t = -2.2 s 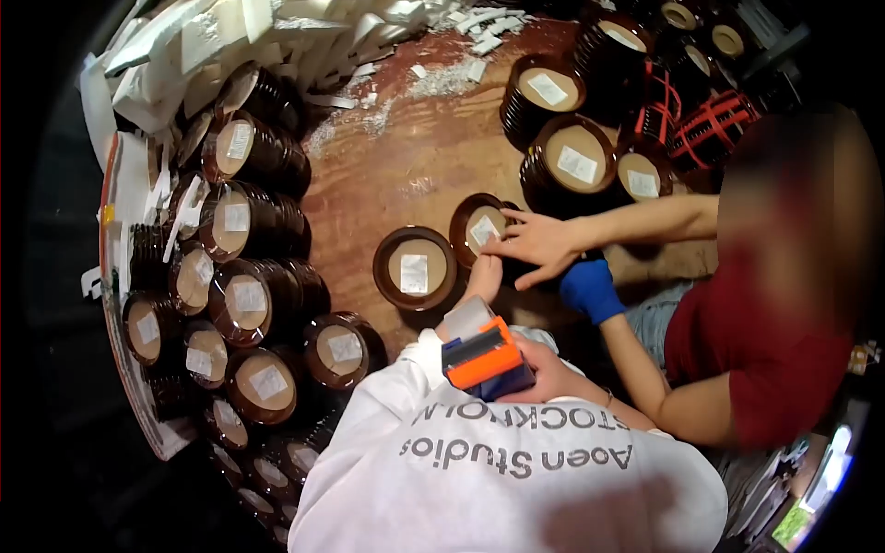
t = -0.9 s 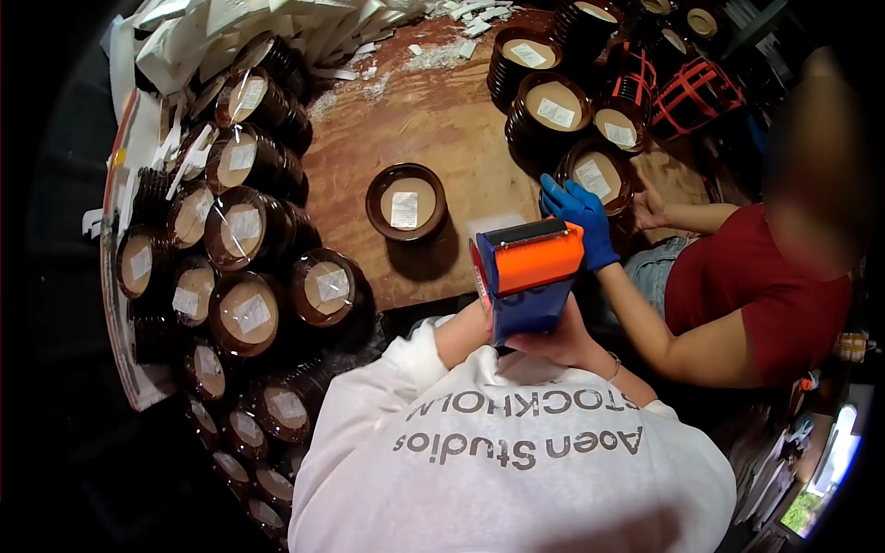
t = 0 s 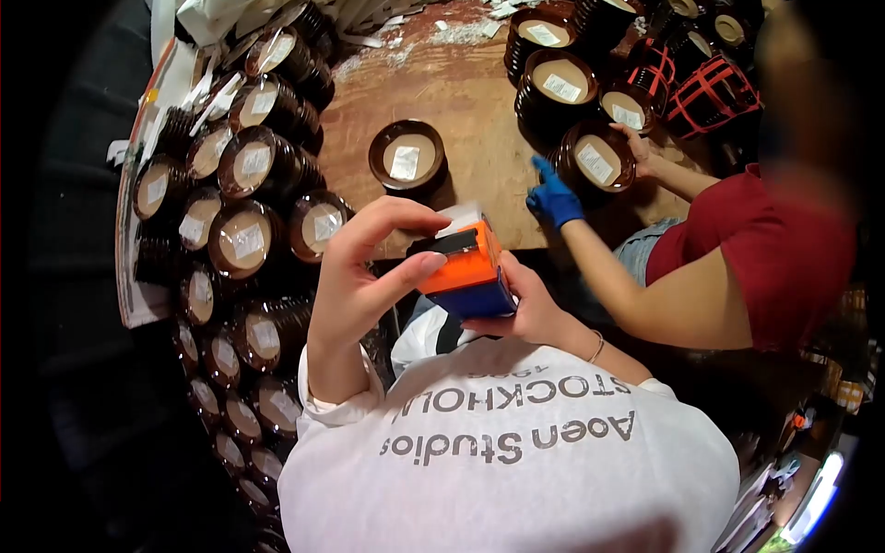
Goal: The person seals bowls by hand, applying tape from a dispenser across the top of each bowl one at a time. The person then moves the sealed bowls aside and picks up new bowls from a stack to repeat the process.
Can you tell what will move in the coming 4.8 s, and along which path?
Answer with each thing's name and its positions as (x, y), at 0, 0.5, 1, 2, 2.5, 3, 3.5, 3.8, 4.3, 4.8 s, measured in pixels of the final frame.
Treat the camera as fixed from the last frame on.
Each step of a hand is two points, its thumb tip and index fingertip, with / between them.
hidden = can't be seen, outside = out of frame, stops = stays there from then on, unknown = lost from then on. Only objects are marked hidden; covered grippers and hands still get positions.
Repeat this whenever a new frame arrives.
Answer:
orange and blue tape dispenser: (465, 268) (444, 279) (423, 313) (376, 321) (371, 306) (378, 256) (430, 191) (452, 150) (440, 103) (441, 120)
white foam strips: (217, 101) (217, 101) (217, 101) (217, 101) (217, 101) (217, 101) (223, 100) (218, 107) (211, 120) (204, 132)
left hand: (439, 260)/(437, 224) (388, 283)/(395, 253) (358, 316)/(361, 310) (314, 320)/(307, 316) (297, 300)/(287, 300) (228, 114)/(216, 111) (223, 99)/(208, 105) (232, 96)/(214, 109) (232, 102)/(212, 109) (229, 104)/(210, 107)
right hand: (469, 329)/(466, 270) (446, 346)/(434, 294) (423, 369)/(407, 329) (379, 381)/(349, 333) (371, 363)/(352, 316) (368, 312)/(359, 269) (381, 218)/(395, 191) (413, 160)/(429, 145) (418, 111)/(440, 98) (247, 31)/(257, 35)

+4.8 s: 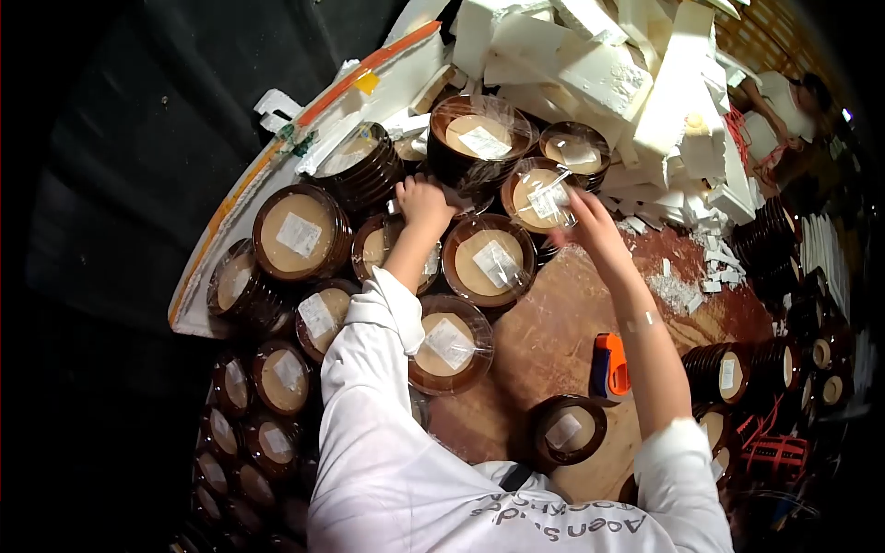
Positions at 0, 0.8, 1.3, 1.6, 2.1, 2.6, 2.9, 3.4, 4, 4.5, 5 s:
orange and blue tape dispenser: (610, 368) (610, 368) (610, 368) (610, 368) (610, 368) (610, 368) (610, 368) (608, 364) (656, 421) (643, 476) (587, 506)
taped stack of brown bowls: (478, 140) (467, 131) (471, 128) (461, 136) (470, 152) stops
white foam strips: (401, 206) (451, 199) (450, 198) (387, 203) (414, 179) (575, 276) (630, 221) (634, 230) stops
left hand: (455, 209)/(430, 185) (446, 210)/(441, 195) (434, 209)/(439, 194) (382, 230)/(363, 203) (440, 191)/(441, 191) (608, 279)/(612, 291) (645, 218)/(634, 226) (586, 413)/(572, 380) (547, 431)/(542, 421) (566, 427)/(552, 404) (605, 551)/(623, 520)
right hand: (574, 196)/(565, 193) (504, 108)/(497, 120) (517, 103)/(507, 120) (503, 115)/(499, 132) (510, 152)/(515, 162) (664, 337)/(646, 322) (678, 424)/(666, 414) (596, 378)/(618, 371) (652, 445)/(652, 431) (645, 523)/(642, 489) outside/(601, 533)

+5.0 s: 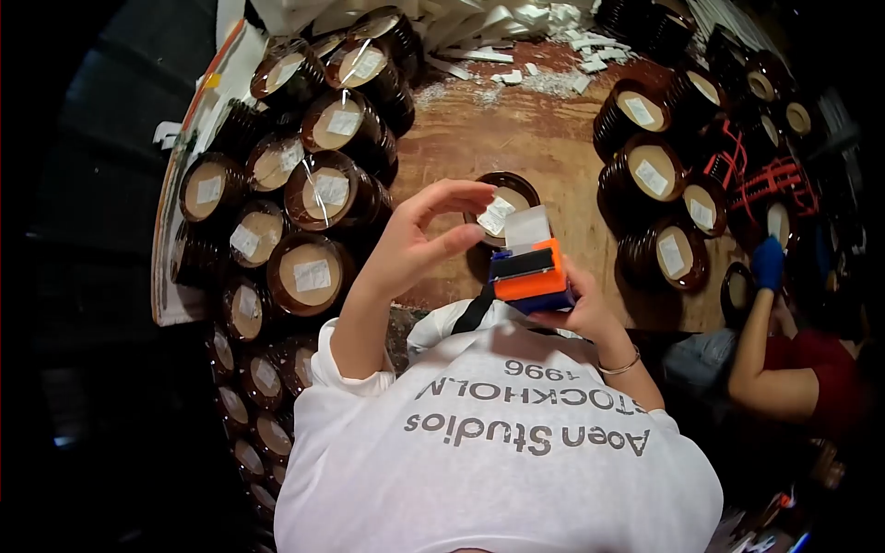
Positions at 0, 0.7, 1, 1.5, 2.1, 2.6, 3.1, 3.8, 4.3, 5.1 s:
orange and blue tape dispenser: (530, 265) (518, 279) (521, 265) (528, 270) (689, 213) (537, 132) (573, 149) (596, 193) (587, 237) (544, 260)
left hand: (479, 229)/(486, 192) (492, 247)/(497, 245) (486, 222)/(486, 222) (475, 193)/(474, 191) (413, 165)/(417, 170) (453, 211)/(452, 221) (468, 220)/(463, 226) (489, 249)/(482, 217) (480, 239)/(499, 218) (523, 270)/(537, 252)
right hand: (531, 316)/(533, 265) (520, 322)/(514, 274) (521, 302)/(519, 264) (529, 280)/(526, 255) (680, 210)/(676, 187) (478, 123)/(508, 109) (526, 139)/(550, 133) (574, 182)/(595, 182) (594, 233)/(602, 244) (537, 252)/(547, 258)

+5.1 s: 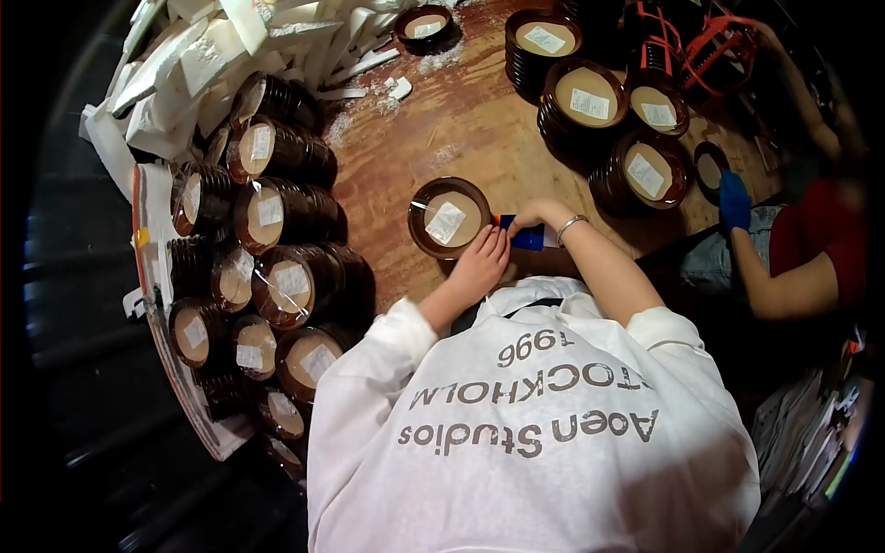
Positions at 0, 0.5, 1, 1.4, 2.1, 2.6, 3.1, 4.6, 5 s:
orange and blue tape dispenser: (523, 232) (517, 234) (580, 234) (569, 210) (484, 169) (473, 220) (499, 223) (430, 128) (507, 155)
left hand: (500, 267)/(506, 243) (490, 263)/(491, 243) (492, 254)/(497, 231) (485, 186)/(466, 181) (409, 207)/(432, 213) (412, 204)/(415, 196) (257, 216)/(269, 218) (414, 221)/(413, 225) (464, 251)/(434, 196)
right hand: (509, 236)/(522, 235) (504, 239)/(519, 230) (578, 228)/(572, 237) (582, 202)/(568, 205) (497, 203)/(487, 179) (490, 265)/(474, 222) (538, 256)/(527, 228) (423, 134)/(454, 104) (496, 157)/(527, 151)

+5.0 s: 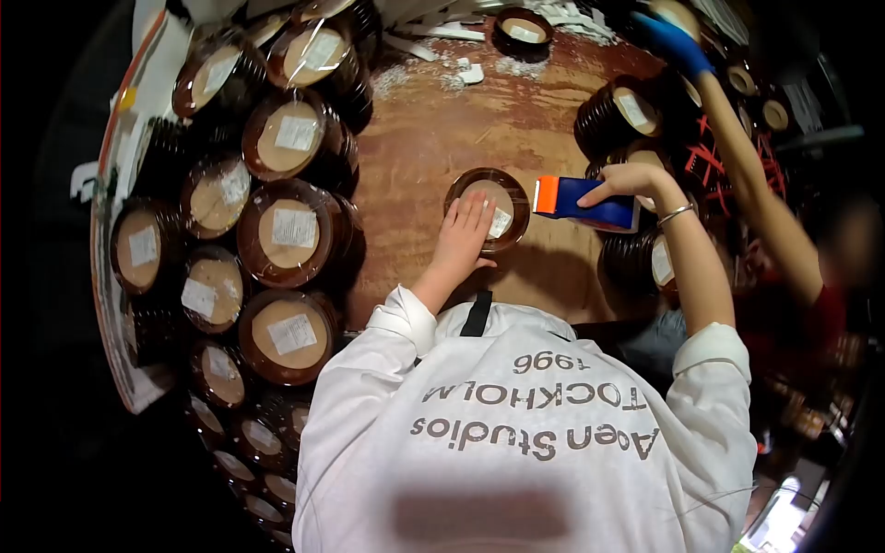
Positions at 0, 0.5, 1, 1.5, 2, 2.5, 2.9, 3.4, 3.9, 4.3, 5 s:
orange and blue tape dispenser: (586, 203) (620, 280) (596, 272) (589, 223) (567, 237) (551, 218) (554, 212) (599, 213) (614, 189) (578, 197) (571, 261)
short stack of brown bowls: (487, 210) (485, 212) (483, 204) (484, 172) (463, 157) (471, 166) (490, 160) (492, 151) (487, 164) stops
left hand: (494, 267)/(494, 204) (473, 257)/(499, 207) (491, 250)/(499, 228) (485, 161)/(470, 158) (456, 121)/(449, 130) (433, 158)/(443, 139) (461, 147)/(508, 146) (490, 147)/(471, 111) (473, 165)/(472, 185) (447, 163)/(424, 150) (499, 158)/(502, 125)
right hand: (585, 203)/(599, 206) (601, 275)/(600, 280) (561, 256)/(557, 267) (566, 205)/(549, 218) (551, 228)/(533, 231) (538, 212)/(521, 218) (541, 208)/(524, 215) (583, 218)/(566, 221) (561, 193)/(537, 212) (538, 199)/(530, 222) (547, 260)/(542, 277)

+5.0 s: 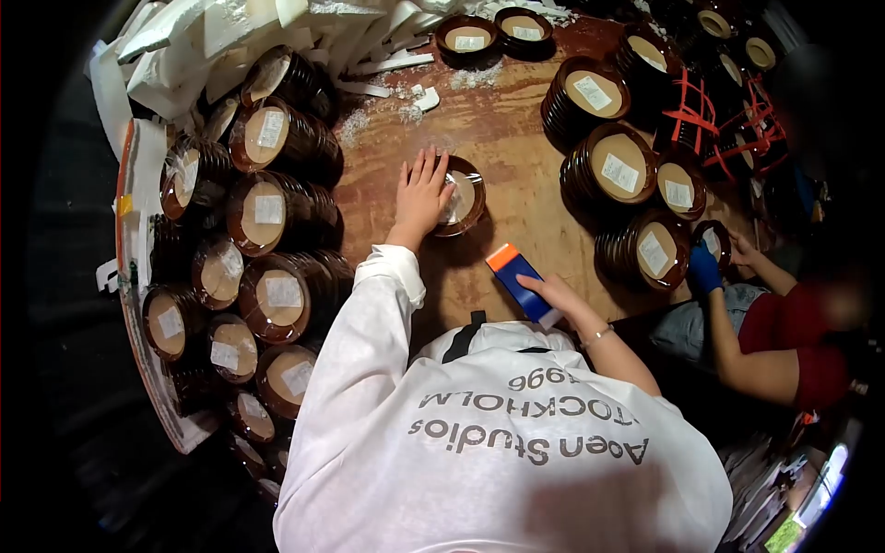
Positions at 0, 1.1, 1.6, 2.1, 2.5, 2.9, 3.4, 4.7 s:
orange and blue tape dispenser: (524, 285) (539, 238) (536, 246) stops
short stack of brown bowls: (448, 195) (451, 191) (438, 201) (426, 203) (169, 349) (186, 388) (192, 373) (197, 373)
left hand: (454, 186)/(447, 153) (491, 242)/(490, 221) (459, 283)/(453, 280) (403, 254)/(393, 248) (185, 356)/(196, 324) (201, 409)/(208, 388) (205, 396)/(216, 381) (226, 361)/(183, 386)
right hand: (520, 279)/(523, 294) (514, 251)/(534, 233) (455, 210)/(451, 216) (454, 205)/(445, 205) (189, 303)/(197, 279) (189, 359)/(202, 334) (198, 342)/(215, 323) (511, 269)/(512, 256)

